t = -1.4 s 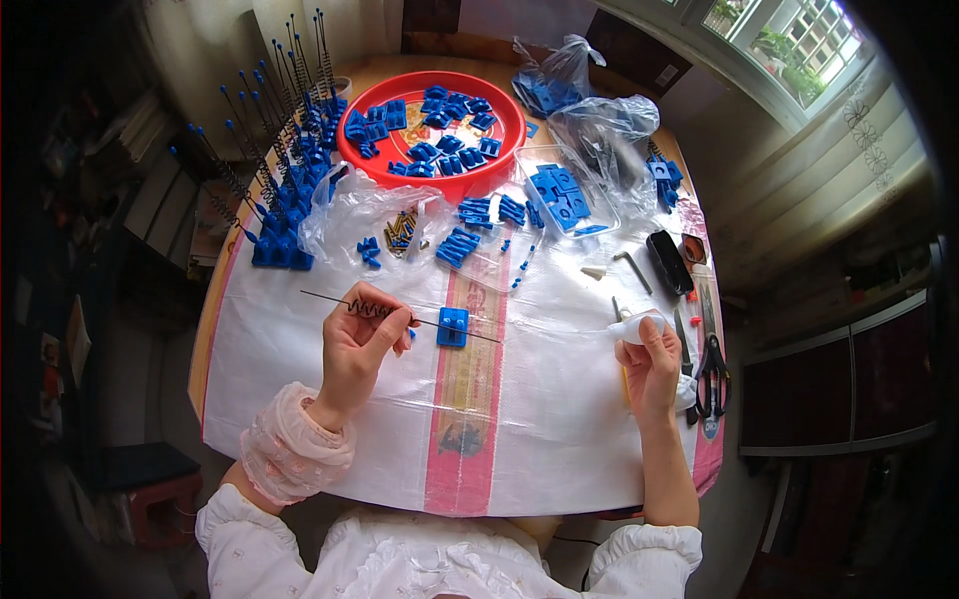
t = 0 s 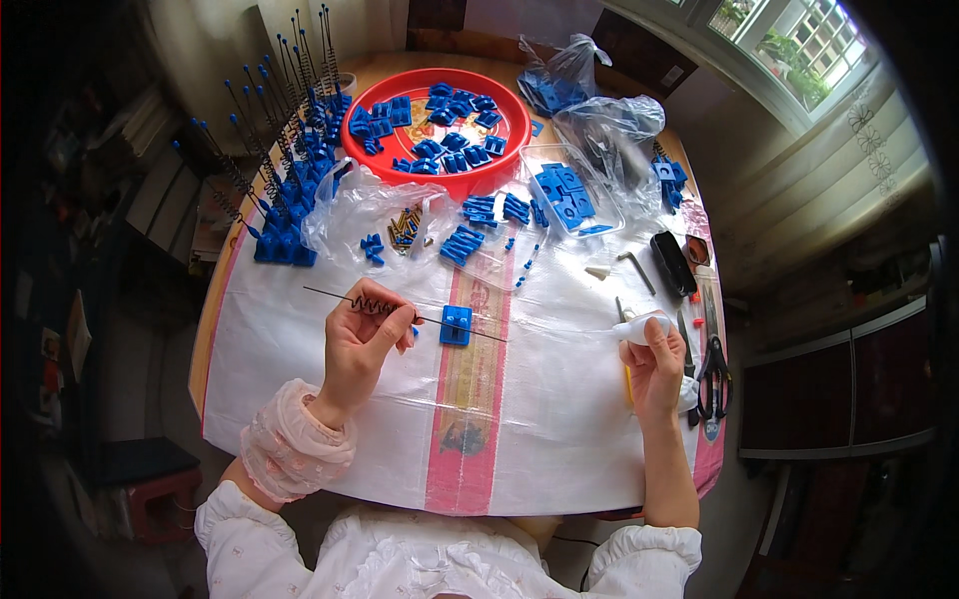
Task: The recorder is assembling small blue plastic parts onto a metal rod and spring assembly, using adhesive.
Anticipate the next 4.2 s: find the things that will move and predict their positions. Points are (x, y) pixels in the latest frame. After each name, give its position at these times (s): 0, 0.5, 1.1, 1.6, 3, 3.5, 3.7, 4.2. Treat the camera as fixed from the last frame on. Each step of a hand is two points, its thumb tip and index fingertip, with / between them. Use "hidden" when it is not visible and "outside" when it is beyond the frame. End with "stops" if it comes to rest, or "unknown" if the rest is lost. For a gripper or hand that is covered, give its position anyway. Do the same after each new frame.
black metal rod with coil spring: (381, 307) (380, 306) (381, 307) (382, 308) (429, 264) (453, 270) (460, 274) (476, 270)
white glue bottle: (643, 326) (643, 326) (643, 326) (645, 327) (673, 317) (665, 316) (674, 300) (644, 272)
right hand: (654, 318)/(647, 337) (654, 317)/(647, 335) (652, 317)/(646, 336) (653, 316)/(648, 335) (668, 320)/(666, 299) (648, 310)/(658, 297) (655, 299)/(667, 291) (636, 272)/(650, 269)

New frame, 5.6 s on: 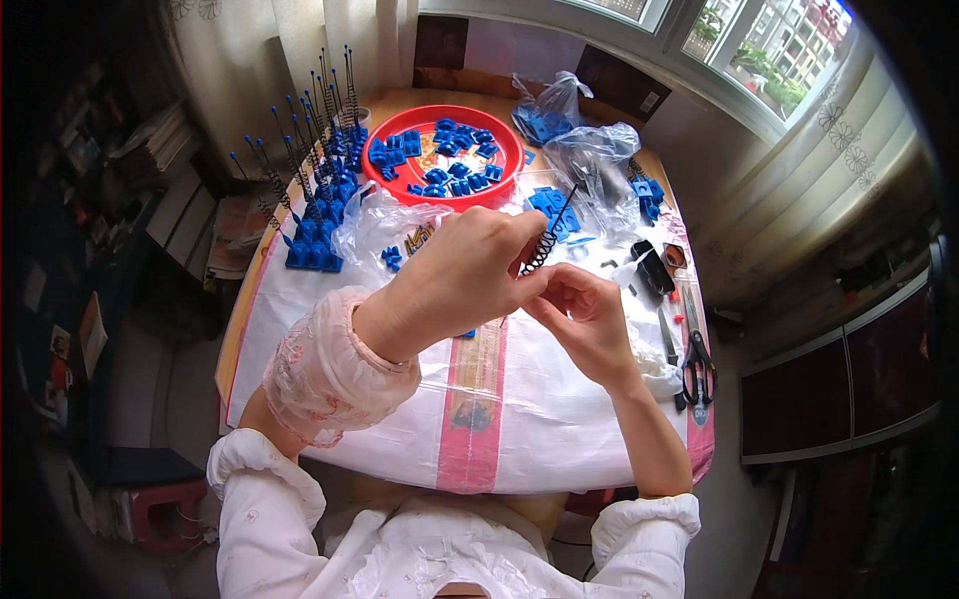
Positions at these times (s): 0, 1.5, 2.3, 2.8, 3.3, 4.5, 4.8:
black metal rod with coil spring: (539, 250) (615, 230) (620, 220) (623, 261) (626, 304) (617, 339) (610, 340)
left hand: (545, 271)/(518, 258) (503, 250)/(503, 247) (501, 314)/(497, 311) (518, 386)/(509, 383) (517, 391)/(512, 383) (514, 358)/(525, 362) (514, 359)/(526, 364)
right hand: (525, 299)/(525, 287) (585, 266)/(587, 267) (591, 256)/(591, 256) (599, 273)/(601, 274) (595, 315)/(600, 311) (573, 343)/(579, 342) (566, 346)/(573, 343)

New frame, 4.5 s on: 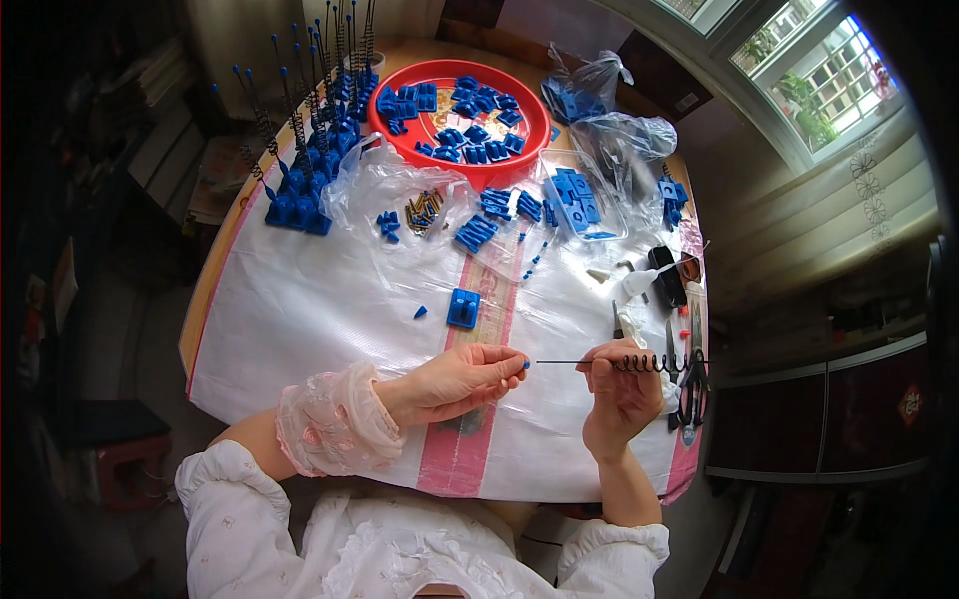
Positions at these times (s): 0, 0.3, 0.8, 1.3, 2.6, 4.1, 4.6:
right hand: (590, 359)/(598, 359) (582, 361)/(591, 359) (572, 365)/(579, 362) stops

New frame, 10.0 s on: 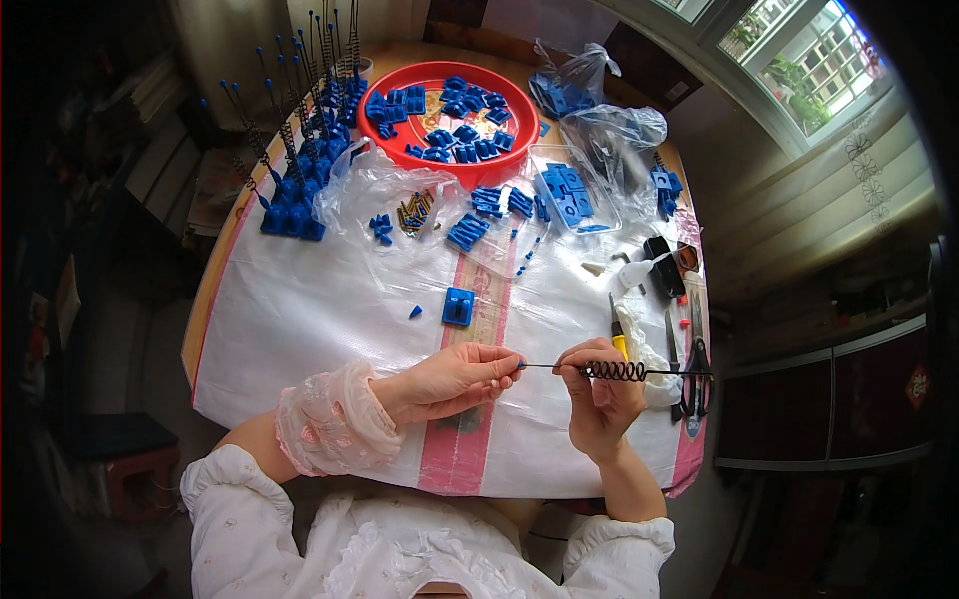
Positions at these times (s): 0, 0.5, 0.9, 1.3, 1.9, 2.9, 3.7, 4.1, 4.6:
black metal rod with coil spring: (613, 370) (613, 370) (610, 372) (607, 373) (595, 368) (558, 322) stops

